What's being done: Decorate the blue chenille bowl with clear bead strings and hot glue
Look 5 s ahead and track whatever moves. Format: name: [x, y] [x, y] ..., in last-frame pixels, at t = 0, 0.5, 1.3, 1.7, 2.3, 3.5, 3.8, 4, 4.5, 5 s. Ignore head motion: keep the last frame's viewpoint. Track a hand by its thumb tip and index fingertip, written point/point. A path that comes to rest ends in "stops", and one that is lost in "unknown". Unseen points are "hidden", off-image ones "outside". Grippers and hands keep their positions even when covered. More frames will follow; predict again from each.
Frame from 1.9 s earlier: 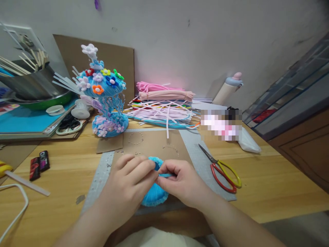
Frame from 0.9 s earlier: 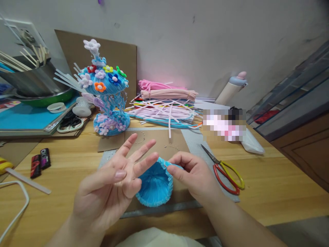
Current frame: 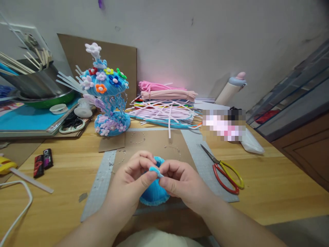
blue chenille pipe cleaner: [155, 171] [160, 177] [159, 175] [160, 174] [157, 173] [155, 173] [156, 172] [159, 174] stops
left hand: [157, 169]/[156, 175] [154, 174]/[160, 176] [157, 178]/[165, 170] [163, 176]/[165, 172] [156, 171]/[158, 174] [158, 169]/[157, 176] [155, 169]/[156, 172] [152, 173]/[159, 174] [155, 176]/[163, 171] [159, 173]/[164, 173]
right hand: [159, 179]/[160, 181] [162, 178]/[168, 185] [162, 176]/[157, 178] [164, 175]/[156, 179] [162, 173]/[165, 182] [161, 175]/[162, 181] [163, 174]/[163, 181] [157, 179]/[161, 182] [163, 177]/[156, 178] [161, 178]/[151, 177]

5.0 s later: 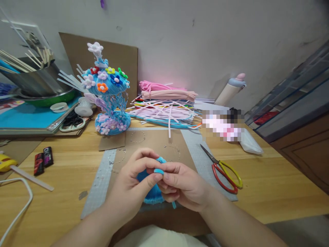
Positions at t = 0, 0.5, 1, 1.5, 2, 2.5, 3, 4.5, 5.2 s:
blue chenille pipe cleaner: [159, 172] [156, 172] [158, 172] [159, 175] [159, 166] [155, 166] [157, 169] [162, 197] [163, 192]
left hand: [159, 171]/[164, 171] [155, 169]/[158, 173] [157, 171]/[160, 175] [158, 174]/[163, 171] [156, 166]/[162, 164] [152, 163]/[153, 170] [154, 166]/[155, 172] [159, 189]/[166, 194] [156, 183]/[164, 190]
right hand: [161, 176]/[151, 175] [163, 172]/[165, 179] [162, 171]/[167, 180] [159, 176]/[161, 178] [161, 167]/[164, 177] [161, 170]/[163, 177] [163, 169]/[166, 176] [165, 205]/[159, 190] [166, 194]/[157, 186]

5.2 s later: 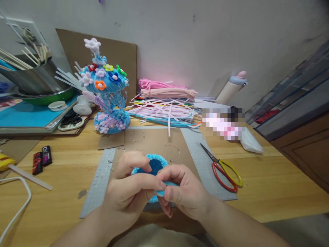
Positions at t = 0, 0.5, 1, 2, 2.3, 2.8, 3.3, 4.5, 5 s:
blue chenille pipe cleaner: [161, 191] [157, 179] [155, 167] [161, 175] [162, 175] [153, 172] [146, 178] [153, 167] [157, 168]
left hand: [155, 182]/[163, 190] [152, 174]/[159, 177] [156, 166]/[154, 168] [166, 179]/[161, 182] [166, 180]/[162, 184] [160, 178]/[153, 180] [158, 184]/[150, 186] [159, 169]/[157, 171] [160, 173]/[155, 172]
right hand: [165, 194]/[155, 186] [162, 182]/[150, 176] [162, 181]/[161, 175] [165, 179]/[169, 178] [169, 181]/[167, 180] [162, 180]/[155, 174] [156, 188]/[144, 182] [160, 173]/[160, 171] [161, 171]/[163, 169]

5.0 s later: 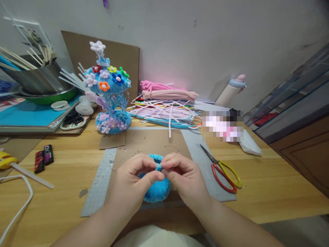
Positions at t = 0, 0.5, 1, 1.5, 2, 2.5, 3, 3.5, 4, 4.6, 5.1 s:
blue chenille pipe cleaner: [159, 167] [160, 166] [161, 166] [159, 170] [162, 166] [162, 165] [161, 166] [161, 183] [164, 192] [166, 182] [171, 164]
left hand: [162, 172]/[157, 171] [156, 170]/[159, 172] [158, 169]/[156, 173] [157, 163]/[157, 171] [153, 172]/[164, 163] [157, 168]/[159, 168] [156, 168]/[162, 167] [162, 176]/[160, 179] [165, 186]/[163, 185] [168, 178]/[164, 167] [156, 162]/[154, 158]
right hand: [163, 170]/[165, 168] [161, 171]/[162, 166] [160, 169]/[159, 169] [157, 173]/[160, 173] [161, 172]/[162, 169] [162, 168]/[162, 169] [164, 170]/[160, 167] [163, 184]/[163, 181] [166, 189]/[164, 187] [164, 179]/[161, 179] [169, 163]/[168, 167]

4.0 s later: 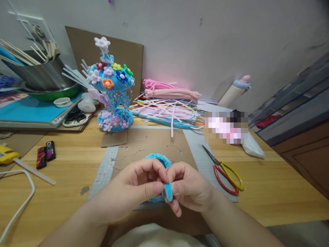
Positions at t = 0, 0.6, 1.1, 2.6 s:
blue chenille pipe cleaner: [168, 191] [170, 182] [175, 164] [169, 173]
left hand: [169, 186]/[168, 184] [172, 178]/[167, 166] [159, 161]/[157, 157] [164, 176]/[167, 178]
right hand: [170, 189]/[168, 187] [167, 179]/[165, 179] [173, 163]/[171, 167] [169, 176]/[170, 173]

